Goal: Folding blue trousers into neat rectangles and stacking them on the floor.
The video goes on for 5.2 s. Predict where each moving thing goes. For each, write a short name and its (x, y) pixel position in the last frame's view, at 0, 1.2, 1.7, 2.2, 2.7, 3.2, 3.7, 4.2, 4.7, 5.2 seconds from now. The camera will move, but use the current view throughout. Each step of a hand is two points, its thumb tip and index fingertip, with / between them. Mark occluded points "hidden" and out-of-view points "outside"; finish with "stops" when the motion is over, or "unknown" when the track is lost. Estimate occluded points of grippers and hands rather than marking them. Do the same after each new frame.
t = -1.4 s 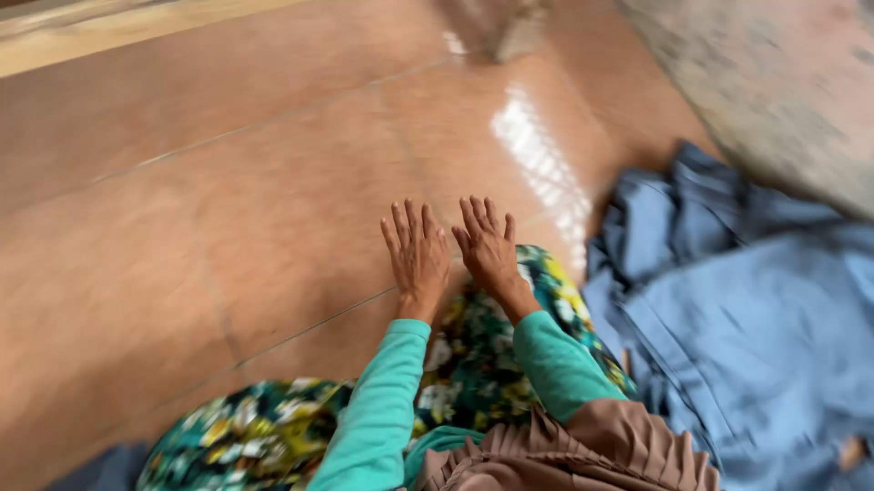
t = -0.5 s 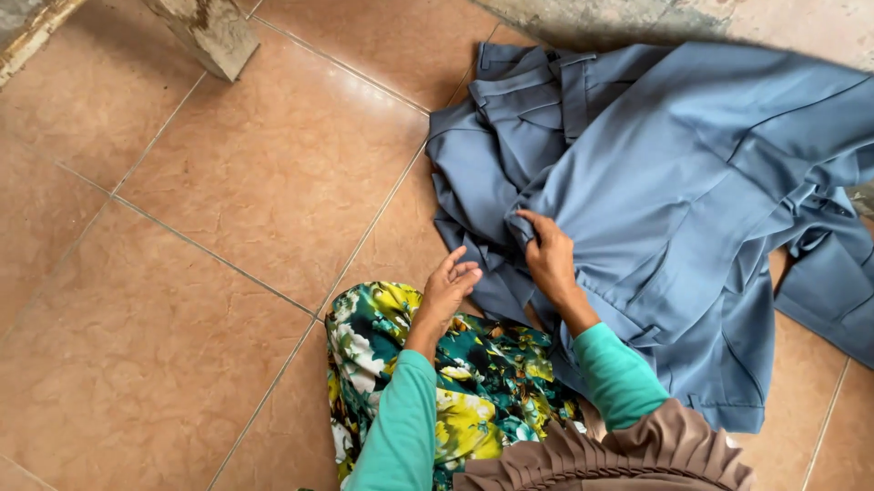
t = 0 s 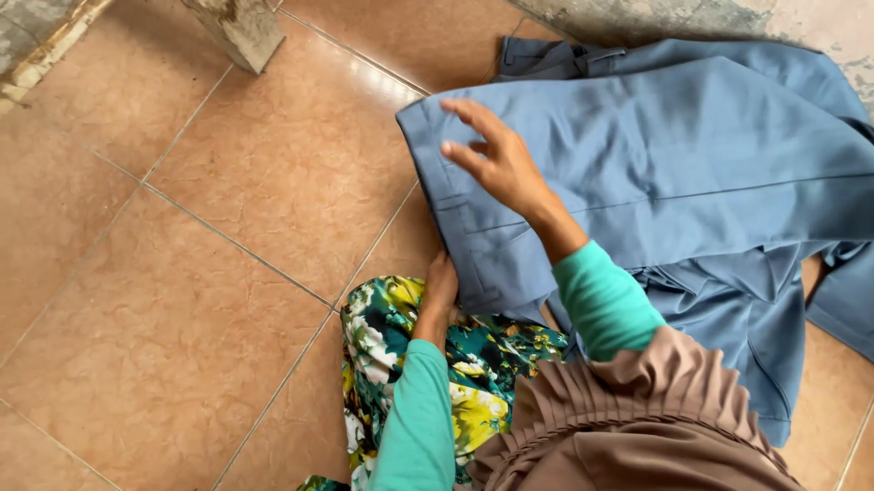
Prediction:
blue trousers: (655, 170) (620, 172) (517, 183) (414, 206) (300, 271) (252, 325) (220, 345) (194, 382) (146, 459) (167, 436)
left hand: (465, 239)/(458, 238) (449, 232)/(435, 223) (301, 272)/(279, 270) (196, 358)/(219, 348) (146, 427)/(196, 417) outside (163, 441)/(211, 432) (172, 488)/outside outside (189, 440)/(158, 437)
right hand: (442, 148)/(444, 102) (527, 282)/(513, 217) (380, 271)/(357, 223) (293, 279)/(253, 273) (247, 410)/(201, 404) (276, 399)/(239, 402) (221, 423)/(210, 405) (298, 388)/(277, 379) (213, 365)/(205, 350) (237, 330)/(225, 304)

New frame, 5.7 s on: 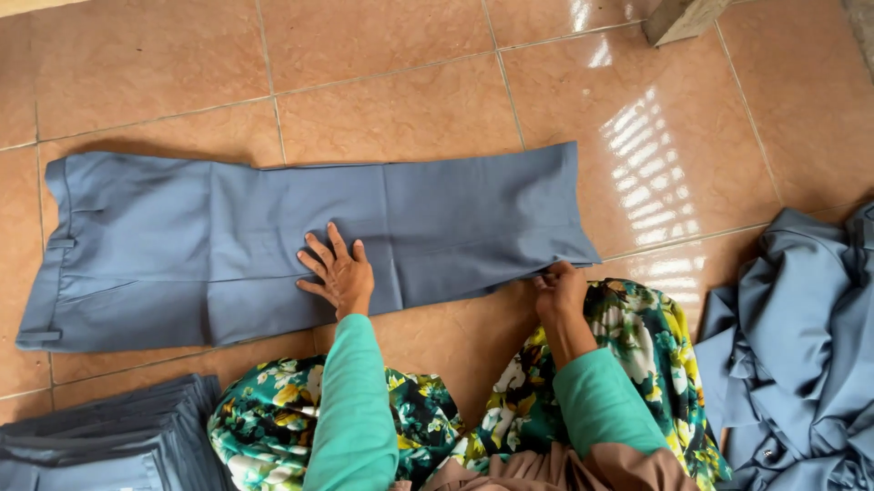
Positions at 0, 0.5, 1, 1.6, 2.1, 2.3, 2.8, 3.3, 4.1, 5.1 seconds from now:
blue trousers: (321, 239) (309, 235) (310, 235) (319, 234) (314, 236) (321, 235) (373, 232) (368, 229) (340, 233) (459, 218)
left hand: (354, 244)/(328, 227) (342, 241)/(314, 223) (381, 242)/(356, 222) (380, 249)/(358, 236) (382, 242)/(357, 221) (381, 242)/(356, 220) (462, 254)/(452, 237) (446, 219)/(462, 216) (343, 276)/(323, 249) (393, 283)/(390, 234)
right hand: (549, 265)/(560, 258) (558, 238)/(573, 225) (549, 229)/(566, 218) (505, 194)/(508, 186) (561, 217)/(575, 212) (538, 226)/(569, 210) (640, 176)/(625, 169) (489, 177)/(502, 151) (516, 235)/(530, 218) (418, 245)/(420, 193)

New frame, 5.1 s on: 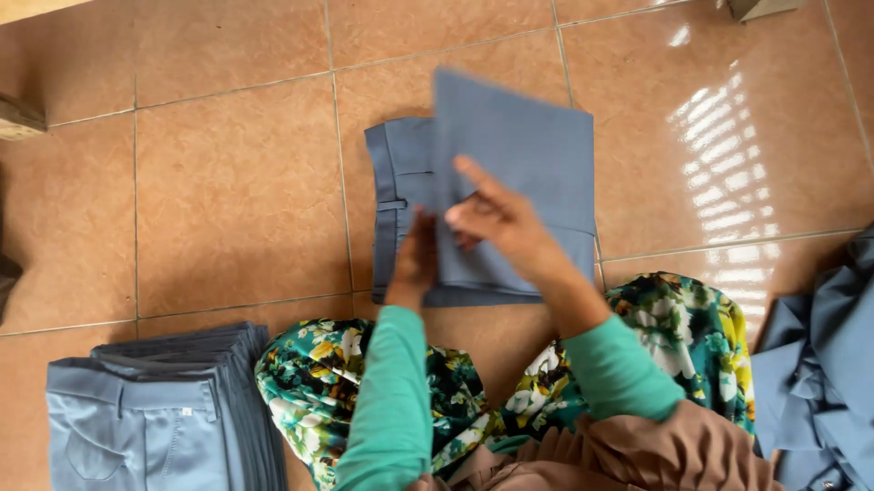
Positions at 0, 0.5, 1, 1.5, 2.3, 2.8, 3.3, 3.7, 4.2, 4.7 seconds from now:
blue trousers: (498, 198) (465, 213) (461, 214) (461, 214) (461, 214) (468, 234) (379, 284) (444, 230) (449, 265) (406, 285)
left hand: (428, 257)/(430, 210) (387, 252)/(368, 240) (425, 233)/(407, 207) (421, 233)/(399, 208) (394, 251)/(366, 232) (418, 276)/(381, 273) (364, 257)/(321, 248) (488, 308)/(509, 345) (468, 319)/(447, 304) (326, 354)/(328, 329)
right hand: (451, 219)/(458, 168) (522, 226)/(526, 208) (474, 237)/(478, 206) (459, 190)/(465, 161) (494, 244)/(497, 215) (494, 338)/(497, 263) (466, 311)/(466, 285) (500, 275)/(509, 269) (520, 244)/(523, 244) (484, 200)/(494, 181)

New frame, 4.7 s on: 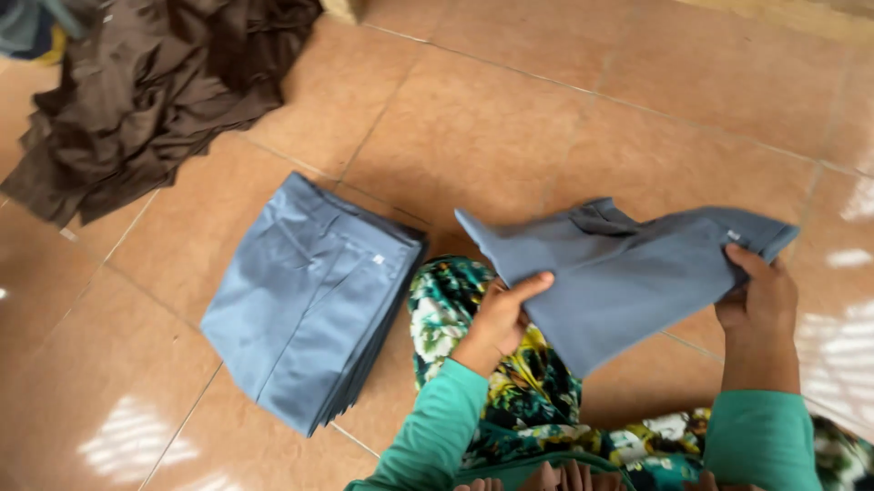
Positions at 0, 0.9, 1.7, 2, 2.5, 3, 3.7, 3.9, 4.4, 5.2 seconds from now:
blue trousers: (621, 273) (304, 300) (318, 268) stops
left hand: (551, 279)/(550, 265) (264, 374)/(251, 375) (353, 300)/(318, 282) (459, 262)/(436, 231) (562, 254)/(550, 224) (799, 345)/(805, 309) outside outside outside outside
right hand: (728, 248)/(746, 238) (375, 278)/(400, 244) (391, 271)/(393, 232) (484, 251)/(494, 214) (581, 262)/(608, 232) (816, 358)/(855, 348) outside outside outside outside

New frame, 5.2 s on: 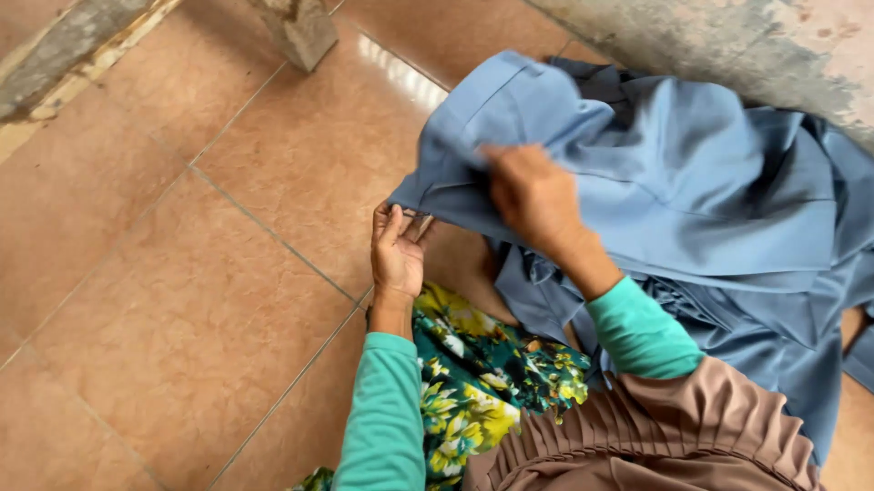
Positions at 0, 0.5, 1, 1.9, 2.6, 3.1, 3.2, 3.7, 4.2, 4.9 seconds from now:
blue trousers: (642, 184) (620, 202) (591, 208) (384, 233) (262, 326) (213, 373) (199, 385) (142, 435) outside (66, 484)
left hand: (397, 204)/(398, 200) (409, 239)/(391, 234) (385, 238)/(376, 218) (171, 389)/(205, 360) (128, 481)/(155, 486) (191, 456)/(253, 436) (221, 416)/(267, 407) outside (259, 425)/(232, 415) (220, 419)/(181, 414)
right hand: (500, 178)/(488, 161) (505, 155)/(487, 135) (466, 275)/(468, 230) (281, 321)/(249, 310) (279, 395)/(257, 391) (255, 422)/(244, 420) (252, 429)/(243, 425) (279, 402)/(273, 392) (254, 345)/(243, 308) (270, 293)/(270, 240)

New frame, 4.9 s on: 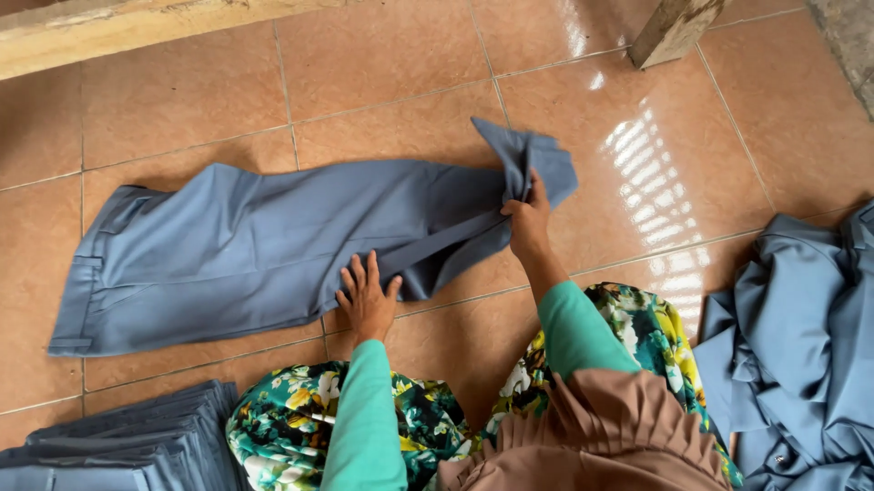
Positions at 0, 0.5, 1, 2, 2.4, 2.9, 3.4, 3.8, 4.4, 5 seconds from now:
blue trousers: (328, 245) (346, 235) (344, 235) (356, 242) (362, 248) (370, 245) (380, 250) (359, 258) stops
left hand: (398, 280)/(372, 254) (386, 284)/(388, 258) (367, 262)/(376, 245) (388, 300)/(390, 292) (401, 313)/(399, 309) (486, 287)/(470, 264) (496, 241)/(507, 259) (387, 270)/(370, 265) (439, 258)/(427, 230) (408, 254)/(392, 231)
right hand: (504, 213)/(530, 172) (580, 224)/(635, 237) (603, 208)/(617, 175) (601, 236)/(625, 229) (612, 229)/(627, 222) (644, 203)/(641, 205) (515, 182)/(522, 177) (435, 276)/(429, 264) (434, 247)/(436, 221) (438, 251)/(442, 223)

